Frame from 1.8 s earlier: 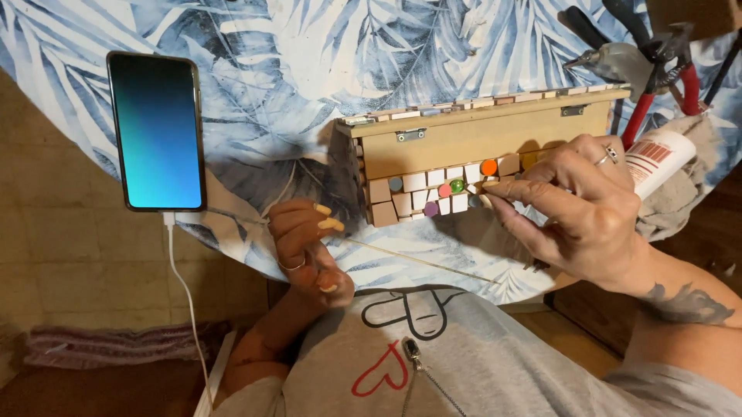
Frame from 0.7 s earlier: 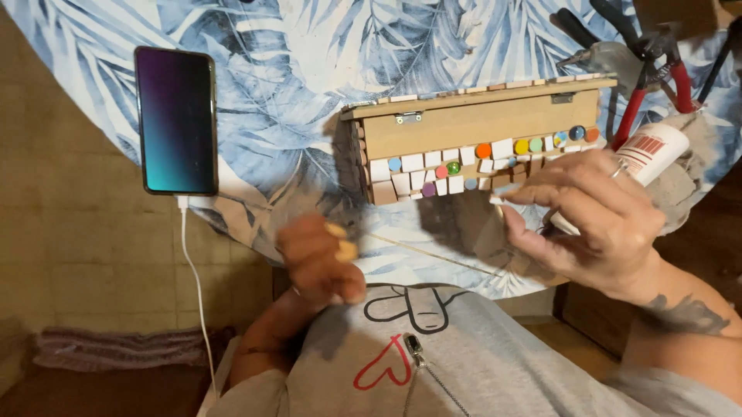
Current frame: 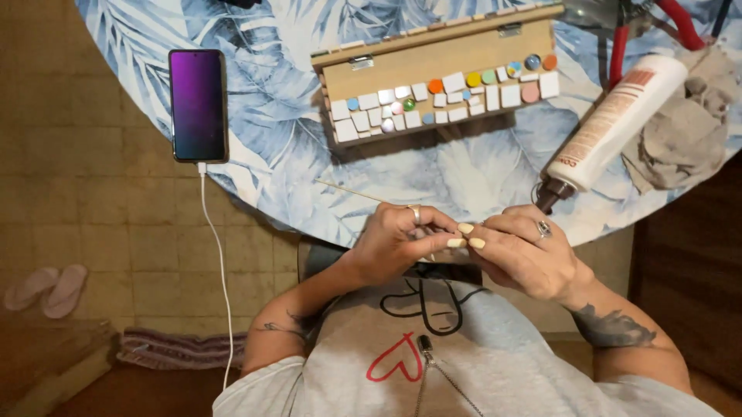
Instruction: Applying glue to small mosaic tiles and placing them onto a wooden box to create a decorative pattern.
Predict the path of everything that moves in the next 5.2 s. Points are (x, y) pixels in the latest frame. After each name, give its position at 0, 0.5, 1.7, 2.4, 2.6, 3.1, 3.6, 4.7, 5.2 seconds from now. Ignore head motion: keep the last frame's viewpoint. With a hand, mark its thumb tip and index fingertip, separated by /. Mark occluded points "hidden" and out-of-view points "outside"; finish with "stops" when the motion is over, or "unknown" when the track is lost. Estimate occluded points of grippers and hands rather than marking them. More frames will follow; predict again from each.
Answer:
small white mosaic tile: (463, 236) (467, 234) (472, 241) (472, 238) (472, 239) (458, 240) (458, 214) (415, 109) (413, 106)
white glue bottle: (612, 125) (605, 123) (655, 225) (660, 220) (659, 220) (626, 131) (620, 115) stops
left hand: (454, 240)/(453, 232) (468, 231)/(461, 225) (469, 245)/(454, 241) (468, 243)/(453, 241) (469, 242)/(455, 240) (451, 239)/(442, 245) (446, 217)/(439, 226) (385, 210)/(392, 204) (385, 205)/(389, 204)
right hand: (465, 244)/(470, 243) (573, 133)/(614, 138) (635, 248)/(715, 258) (636, 254)/(731, 245) (635, 255)/(736, 244) (602, 149)/(620, 150) (470, 217)/(468, 205) (421, 107)/(418, 93) (417, 108)/(418, 92)

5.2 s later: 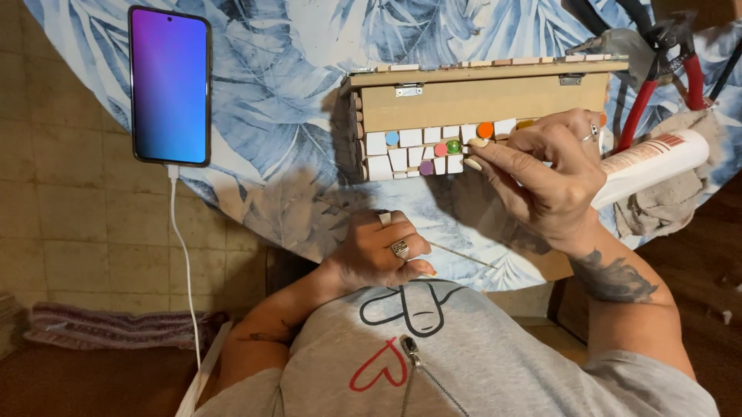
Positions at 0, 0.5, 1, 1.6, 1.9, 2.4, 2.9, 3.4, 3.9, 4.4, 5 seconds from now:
round blue mosaic tile: (468, 165) (468, 165) (468, 165) (468, 165) (468, 165) (468, 165) (468, 165) (470, 167) (497, 216) (479, 224) (491, 214)
left hand: (430, 269)/(421, 254) (427, 271)/(420, 255) (421, 272)/(419, 257) (420, 274)/(415, 256) (420, 273)/(415, 255) (419, 273)/(414, 255) (419, 276)/(416, 257) (418, 279)/(416, 259) (434, 255)/(414, 267) (465, 269)/(450, 285) (464, 273)/(451, 290)
right hand: (472, 154)/(481, 140) (490, 174)/(485, 153) (496, 163)/(476, 150) (490, 170)/(477, 147) (492, 179)/(478, 148) (492, 172)/(486, 152) (467, 186)/(486, 160) (466, 171)/(479, 159) (494, 229)/(516, 208) (505, 232)/(489, 222) (523, 232)/(504, 219)

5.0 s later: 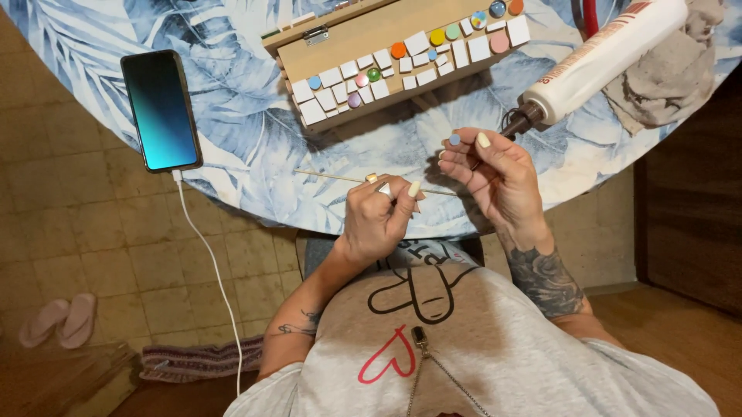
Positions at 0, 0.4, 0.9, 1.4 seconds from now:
round blue mosaic tile: (454, 139) (461, 134) (466, 143) (447, 191)
left hand: (414, 183)/(413, 207) (418, 185)/(416, 209) (424, 190)/(425, 212) (445, 200)/(446, 195)
right hand: (482, 141)/(462, 136) (490, 142)/(471, 132) (485, 152)/(474, 142) (455, 193)/(463, 175)

